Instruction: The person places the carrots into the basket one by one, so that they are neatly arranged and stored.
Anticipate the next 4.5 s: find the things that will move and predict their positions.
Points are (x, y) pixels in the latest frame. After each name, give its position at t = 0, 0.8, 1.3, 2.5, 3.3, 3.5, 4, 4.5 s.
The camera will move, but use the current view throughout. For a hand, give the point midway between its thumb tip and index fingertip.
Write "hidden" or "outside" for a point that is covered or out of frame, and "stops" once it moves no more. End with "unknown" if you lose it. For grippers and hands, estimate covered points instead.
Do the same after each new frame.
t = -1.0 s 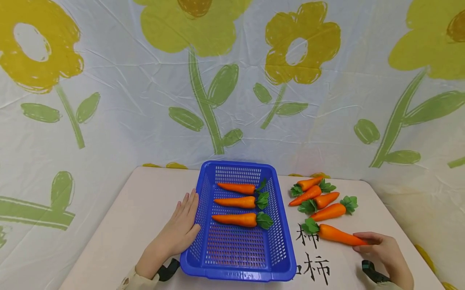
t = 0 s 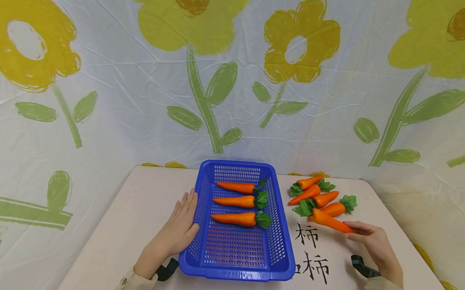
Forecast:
orange toy carrot with green leaves: (327, 221) (325, 202) (322, 189) (270, 161) (235, 171) (232, 177) (231, 190) (231, 192)
right hand: (345, 229) (347, 214) (345, 204) (293, 167) (253, 171) (249, 175) (247, 188) (249, 192)

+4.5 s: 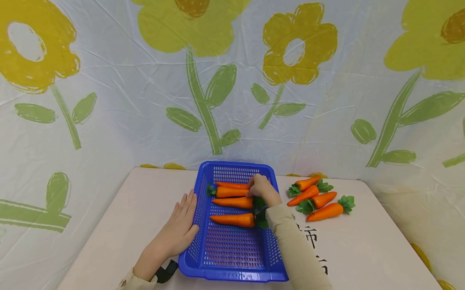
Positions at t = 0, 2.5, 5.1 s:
right hand: (248, 193) (279, 167) unknown

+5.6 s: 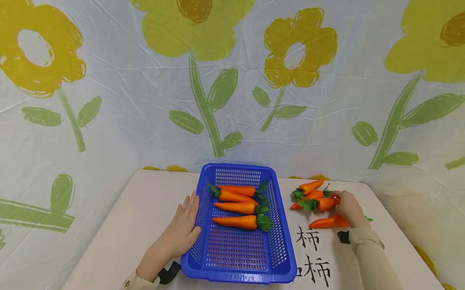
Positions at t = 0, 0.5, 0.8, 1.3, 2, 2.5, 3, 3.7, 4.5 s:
orange toy carrot with green leaves: hidden hidden (320, 181) (302, 170) (268, 166) (240, 182) (234, 197) (231, 209) (233, 213)

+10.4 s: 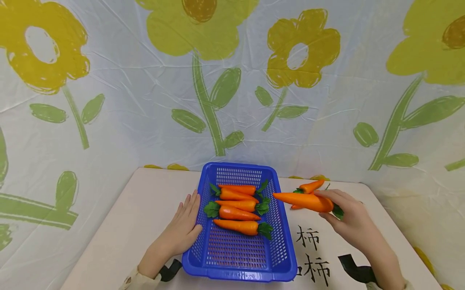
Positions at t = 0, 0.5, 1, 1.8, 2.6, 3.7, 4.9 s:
orange toy carrot with green leaves: (306, 201) (265, 207) (243, 228) (236, 242) stops
right hand: (320, 208) (279, 210) (254, 228) (248, 247) (249, 248) (263, 205) unknown

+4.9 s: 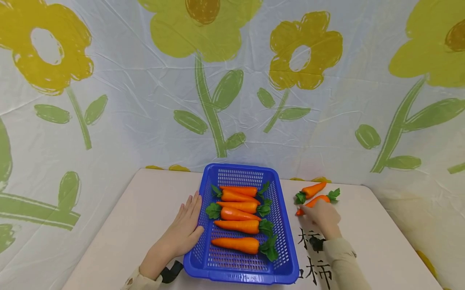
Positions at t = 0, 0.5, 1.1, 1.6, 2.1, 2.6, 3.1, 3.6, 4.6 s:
orange toy carrot with green leaves: hidden (323, 206) (335, 207) (336, 198) (329, 180) (308, 163) (279, 160) (249, 177) (235, 231)

